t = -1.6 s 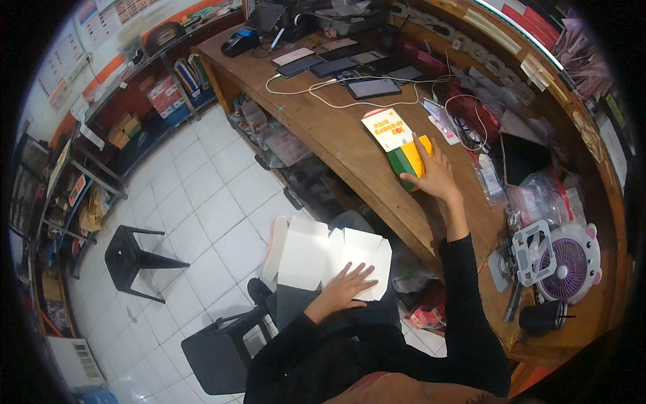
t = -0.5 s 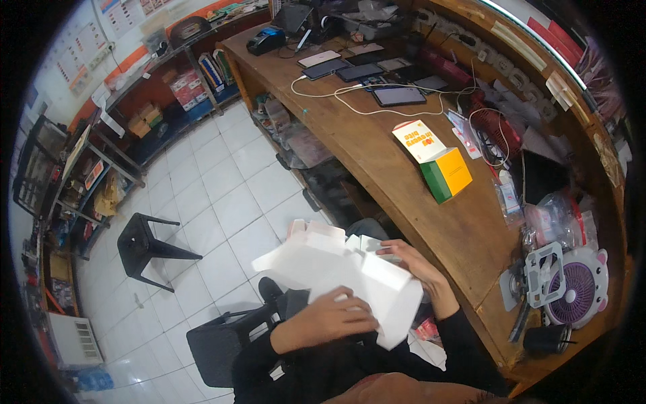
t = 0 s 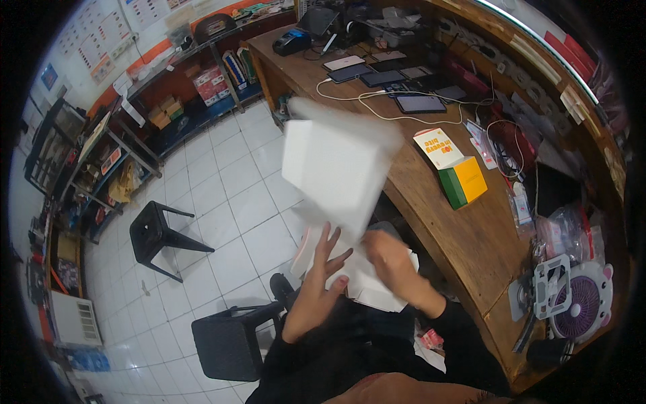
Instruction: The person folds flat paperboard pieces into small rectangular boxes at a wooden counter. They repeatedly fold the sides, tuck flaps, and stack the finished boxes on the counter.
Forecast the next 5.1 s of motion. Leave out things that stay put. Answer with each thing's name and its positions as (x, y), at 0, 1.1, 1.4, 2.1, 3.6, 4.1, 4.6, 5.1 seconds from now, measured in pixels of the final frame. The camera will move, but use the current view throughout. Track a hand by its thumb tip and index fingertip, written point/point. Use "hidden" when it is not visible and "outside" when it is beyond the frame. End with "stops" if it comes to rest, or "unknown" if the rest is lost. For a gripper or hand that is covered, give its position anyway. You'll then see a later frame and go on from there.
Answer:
printed paperboard box blank with orange sides: (338, 182) (286, 301) (291, 296) (367, 270) (340, 256) (344, 255) (340, 259) (341, 252)
left hand: (345, 272)/(335, 242) (307, 251)/(294, 244) (311, 254)/(297, 248) (321, 262)/(309, 239) (350, 263)/(349, 260) (351, 269)/(351, 266) (326, 266)/(329, 264) (351, 270)/(350, 261)
right hand: (363, 249)/(357, 232) (340, 273)/(335, 263) (343, 271)/(336, 260) (354, 249)/(360, 227) (364, 271)/(365, 264) (360, 270)/(361, 261) (386, 253)/(388, 241) (359, 265)/(363, 264)

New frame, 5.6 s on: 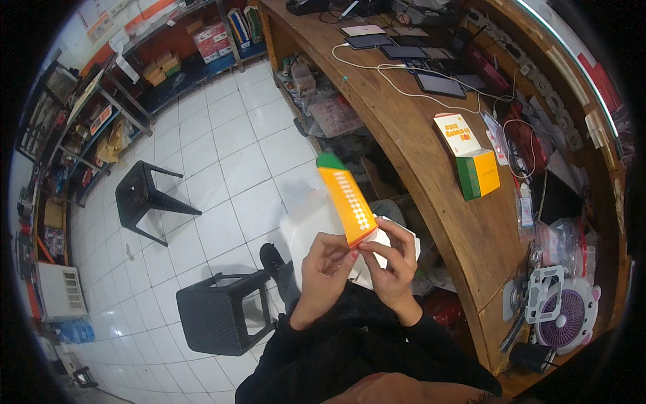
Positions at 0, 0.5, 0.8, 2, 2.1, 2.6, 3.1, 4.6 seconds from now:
printed paperboard box blank with orange sides: (338, 222) (341, 254) (341, 253) (320, 247) (321, 231) (349, 234) (368, 225) (361, 268)
left hand: (352, 252)/(347, 241) (340, 242)/(327, 218) (347, 248)/(326, 218) (349, 252)/(333, 226) (345, 246)/(332, 228) (290, 237)/(297, 237) (337, 245)/(327, 251) (331, 242)/(331, 233)
right hand: (356, 255)/(363, 242) (361, 244)/(359, 233) (356, 244)/(353, 235) (358, 257)/(348, 249) (360, 254)/(349, 248) (364, 268)/(361, 263) (355, 265)/(359, 254) (358, 235)/(354, 228)

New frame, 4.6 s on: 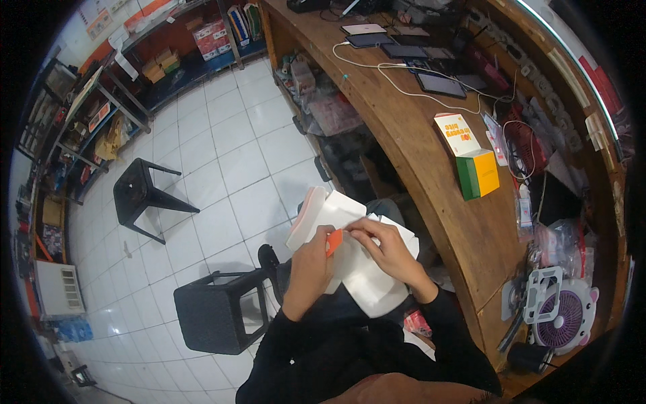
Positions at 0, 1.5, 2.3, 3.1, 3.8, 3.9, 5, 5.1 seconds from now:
printed paperboard box blank with orange sides: (358, 268) (347, 264) (337, 263) (326, 251) (326, 256) (326, 256) (316, 249) (314, 249)
left hand: (329, 242)/(328, 233) (340, 265)/(335, 258) (336, 246)/(319, 251) (333, 240)/(324, 228) (335, 253)/(331, 242) (337, 253)/(332, 243) (339, 246)/(323, 231) (339, 250)/(321, 232)
right hand: (355, 235)/(352, 227) (346, 259)/(349, 250) (351, 252)/(349, 243) (351, 244)/(343, 232) (357, 262)/(349, 251) (355, 264)/(351, 252) (349, 258)/(350, 250) (351, 260)/(352, 254)

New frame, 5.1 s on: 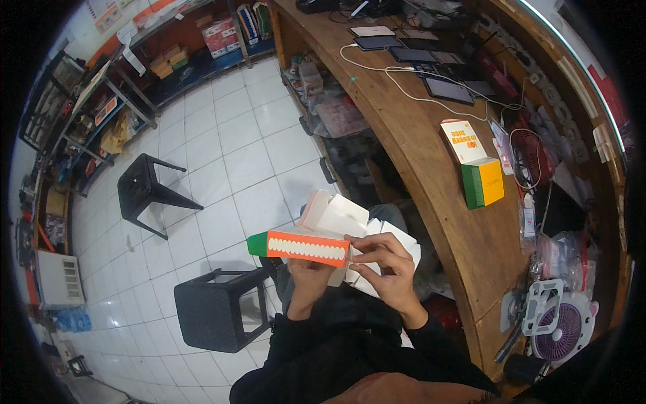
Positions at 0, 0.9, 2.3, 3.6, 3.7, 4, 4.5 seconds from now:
printed paperboard box blank with orange sides: (315, 252) (315, 256) (343, 225) (351, 246) (351, 245) (354, 244) (353, 265)
left hand: (340, 254)/(323, 235) (338, 265)/(320, 236) (298, 241)/(298, 228) (331, 259)/(332, 257) (331, 260)/(332, 257) (336, 263)/(336, 261) (345, 288)/(345, 276)
right hand: (352, 265)/(353, 259) (337, 287)/(330, 284) (332, 283)/(321, 271) (347, 271)/(348, 261) (348, 271)/(349, 261) (349, 270)/(351, 261) (354, 301)/(348, 294)

